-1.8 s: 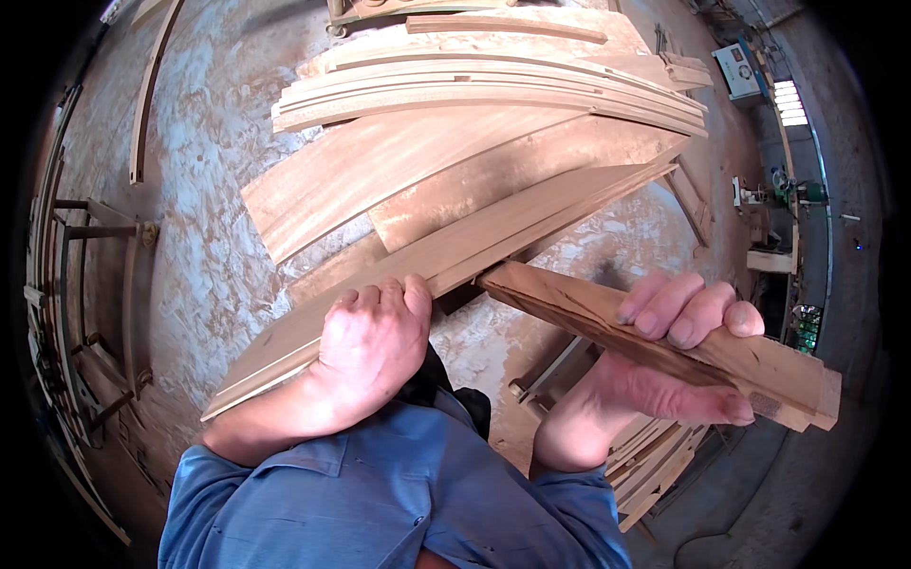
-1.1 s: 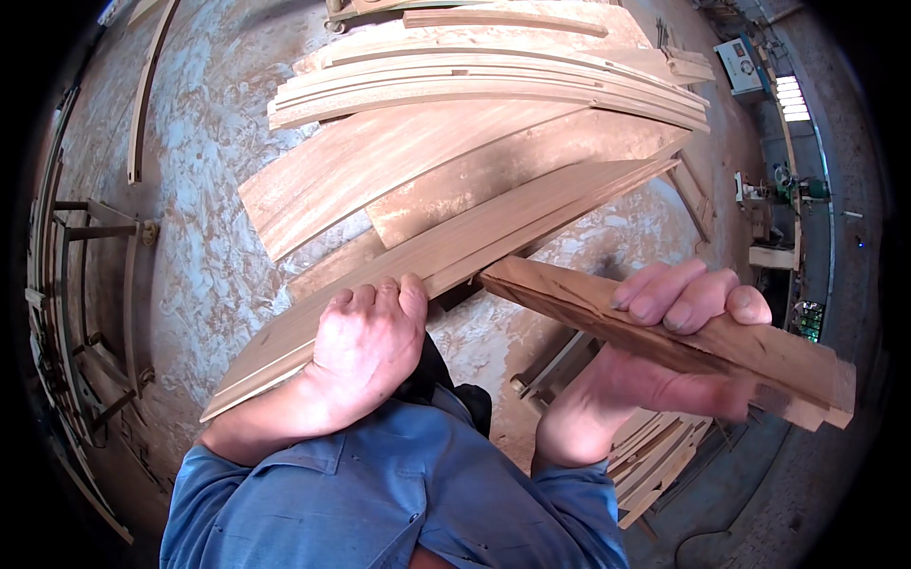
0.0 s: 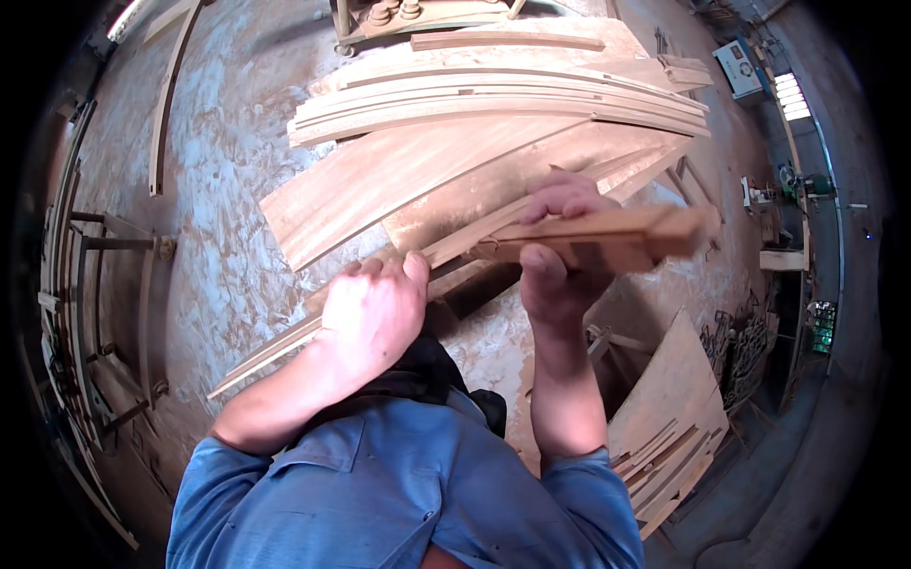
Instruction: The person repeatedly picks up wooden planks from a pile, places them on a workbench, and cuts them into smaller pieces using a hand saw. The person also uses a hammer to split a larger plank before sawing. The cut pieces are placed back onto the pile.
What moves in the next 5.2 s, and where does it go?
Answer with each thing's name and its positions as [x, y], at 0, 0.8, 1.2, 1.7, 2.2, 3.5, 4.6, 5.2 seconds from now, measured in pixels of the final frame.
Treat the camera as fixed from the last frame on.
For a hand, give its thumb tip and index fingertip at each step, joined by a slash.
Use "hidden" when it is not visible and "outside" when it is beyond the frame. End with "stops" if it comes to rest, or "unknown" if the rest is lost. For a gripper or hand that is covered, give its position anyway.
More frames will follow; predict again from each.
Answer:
wide grooved wooden panel: [448, 249] [466, 248] [483, 258] [482, 257] [520, 273] [468, 252] [395, 175] [384, 183]
short wooden rail with tenons: [584, 239] [543, 233] [528, 220] [527, 224] [530, 212] [490, 171] [255, 132] [303, 154]
thin dark flat stick: hidden [475, 265] [475, 265] [475, 265] [475, 265] [475, 265] [492, 248] [515, 231]
left hand: [406, 279]/[403, 279] [398, 276]/[399, 271] [421, 251]/[420, 242] [424, 253]/[419, 251] [445, 242]/[444, 234] [407, 239]/[394, 233] [260, 201]/[264, 193] [317, 187]/[320, 188]
right hand: [501, 265]/[549, 203] [521, 187]/[566, 186] [514, 157]/[563, 169] [511, 159]/[563, 170] [510, 150]/[558, 151] [526, 220]/[505, 226] [450, 260]/[463, 258] [507, 246]/[506, 249]

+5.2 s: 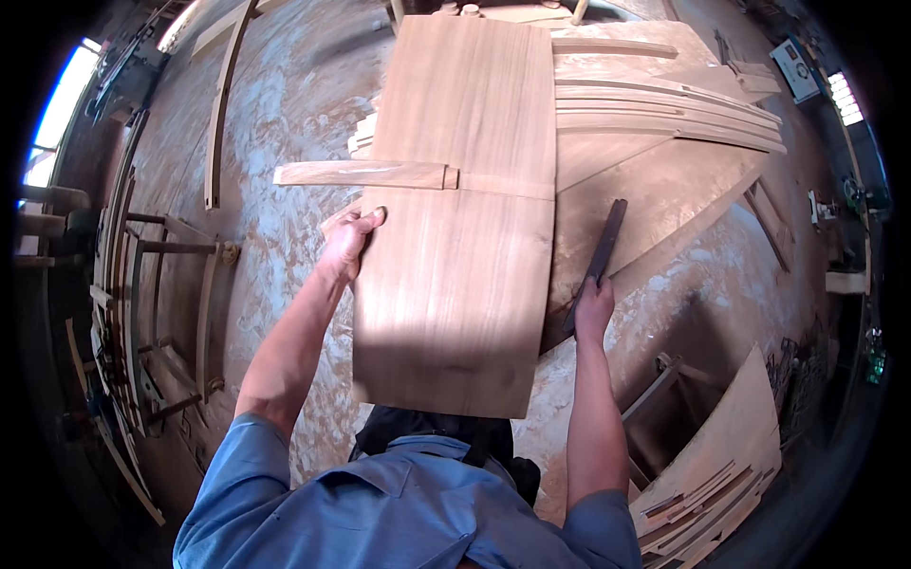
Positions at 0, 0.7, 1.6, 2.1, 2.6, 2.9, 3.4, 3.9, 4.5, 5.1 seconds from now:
short wooden rail with tenons: [367, 175] [392, 184] [361, 177] [361, 177] [361, 177] [361, 177] [361, 177] [361, 177] [366, 183] [361, 189]
claw hammer: hidden hidden [112, 431] [110, 419] [107, 408] [109, 418] [119, 380] [443, 347] [480, 298] [479, 288]
thin dark flat stick: [598, 263] [570, 275] hidden hidden hidden hidden [585, 253] stops
left hand: [384, 209]/[388, 209] [406, 236]/[397, 233] [251, 449]/[256, 451] [137, 428]/[138, 438] [129, 412]/[131, 416] [143, 427]/[146, 427] [202, 445]/[212, 423] [311, 236]/[328, 237] [366, 177]/[371, 180] [371, 185]/[370, 185]
right hand: [588, 277]/[586, 279] [547, 309]/[558, 295] [351, 342]/[354, 329] [297, 403]/[309, 395] [295, 416]/[309, 411] [233, 403]/[242, 389] [175, 353]/[174, 355] [490, 310]/[486, 316] [509, 290]/[497, 304] [503, 296]/[491, 311]

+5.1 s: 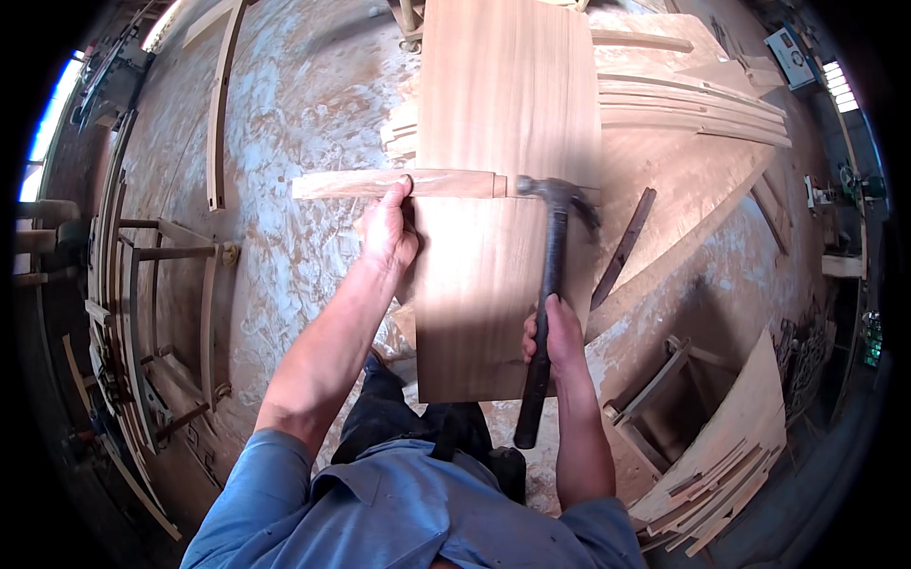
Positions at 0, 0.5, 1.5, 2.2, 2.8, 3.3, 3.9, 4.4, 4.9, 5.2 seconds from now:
short wooden rail with tenons: [401, 184] [387, 187] [328, 184] [296, 246] [229, 273] [141, 332] [105, 270] [103, 244] stops
claw hammer: [549, 292] [529, 302] [494, 300] [661, 240] [646, 241] stops
left hand: [407, 179]/[402, 178] [407, 182]/[403, 181] [355, 175]/[362, 171] [303, 308]/[308, 303] [251, 339]/[260, 331] [173, 374]/[178, 357] [159, 381]/[166, 377] [146, 382]/[153, 381] [101, 353]/[103, 355] [100, 337]/[103, 343]
right hand: [551, 293]/[538, 309] [529, 304]/[520, 318] [483, 308]/[480, 320] [643, 242]/[654, 253] [401, 293]/[404, 273] [195, 394]/[190, 377] [129, 292]/[135, 286] [114, 245]/[120, 231] [104, 255]/[107, 246] [140, 281]/[146, 277]

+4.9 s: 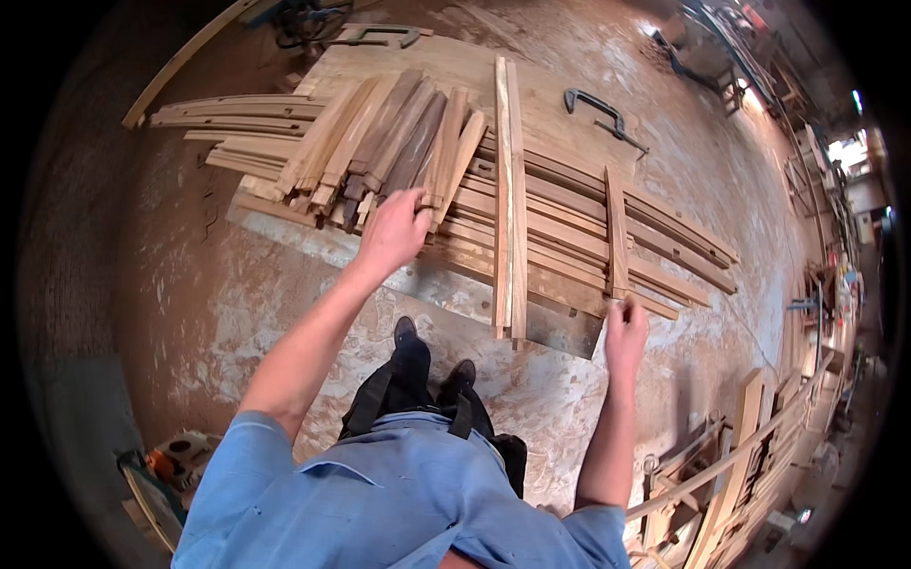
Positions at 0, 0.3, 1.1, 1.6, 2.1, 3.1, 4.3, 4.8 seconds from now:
short wooden rail with tenons: [447, 145] [456, 139] [484, 289] [513, 502] outside outside outside outside
left hand: [428, 213]/[419, 199] [456, 173]/[438, 160] [461, 376]/[493, 322] [482, 525]/[495, 518] outside outside outside outside
right hand: [612, 308]/[621, 308] [544, 400]/[544, 398] [462, 401]/[450, 390] [402, 497]/[407, 488] [403, 563]/[404, 555] outside outside outside

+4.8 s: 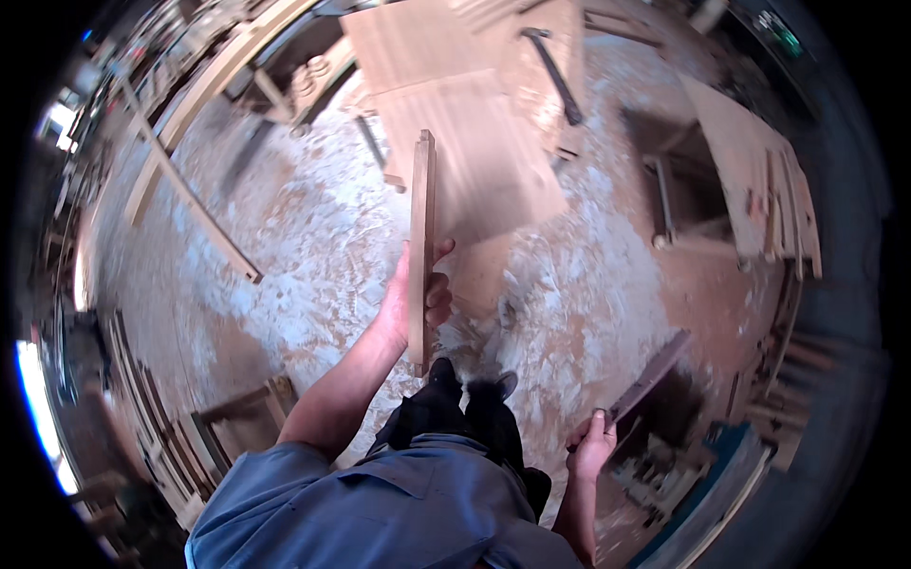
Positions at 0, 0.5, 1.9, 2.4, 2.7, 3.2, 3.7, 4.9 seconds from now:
short wooden rail with tenons: [421, 249] [578, 475] [679, 543] [680, 545] [688, 534] [703, 514] [723, 489] [727, 508]
thin dark flat stick: [633, 388] [602, 538] outside outside outside outside [692, 558] outside
left hand: [409, 241]/[450, 248] [566, 472]/[563, 477] [678, 546]/[678, 537] [679, 549]/[679, 540] [686, 540]/[686, 528] [701, 519]/[702, 507] [721, 495]/[720, 484] [724, 503]/[729, 500]
right hand: [600, 412]/[592, 418] [593, 532]/[593, 525] outside outside outside outside outside/[671, 565] outside

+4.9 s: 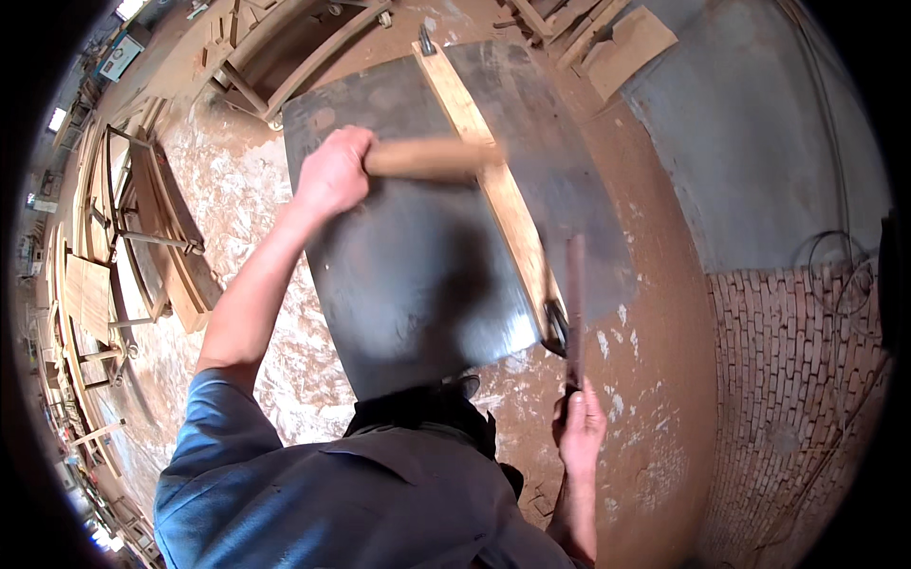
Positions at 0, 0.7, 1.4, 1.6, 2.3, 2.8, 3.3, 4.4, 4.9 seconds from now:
short wooden rail with tenons: [420, 158] [506, 291] [500, 269] [487, 236] [451, 157] [429, 101] [368, 126] [136, 393] [155, 447]
thin dark flat stick: [575, 324] [555, 429] [546, 412] [536, 382] [504, 286] [467, 206] [445, 289] [224, 363] [198, 363]
left hand: [368, 172]/[375, 157] [506, 297]/[480, 278] [501, 269]/[474, 252] [486, 234]/[463, 225] [453, 151]/[430, 147] [431, 102]/[413, 101] [365, 156]/[376, 152] [162, 426]/[152, 401] [170, 453]/[171, 450]
right hand: [573, 394]/[574, 371] [559, 485]/[562, 463] [556, 462]/[561, 443] [545, 437]/[551, 417] [519, 347]/[527, 330] [482, 258]/[491, 246] [469, 345]/[470, 326] [246, 388]/[256, 398] [207, 361]/[217, 365]

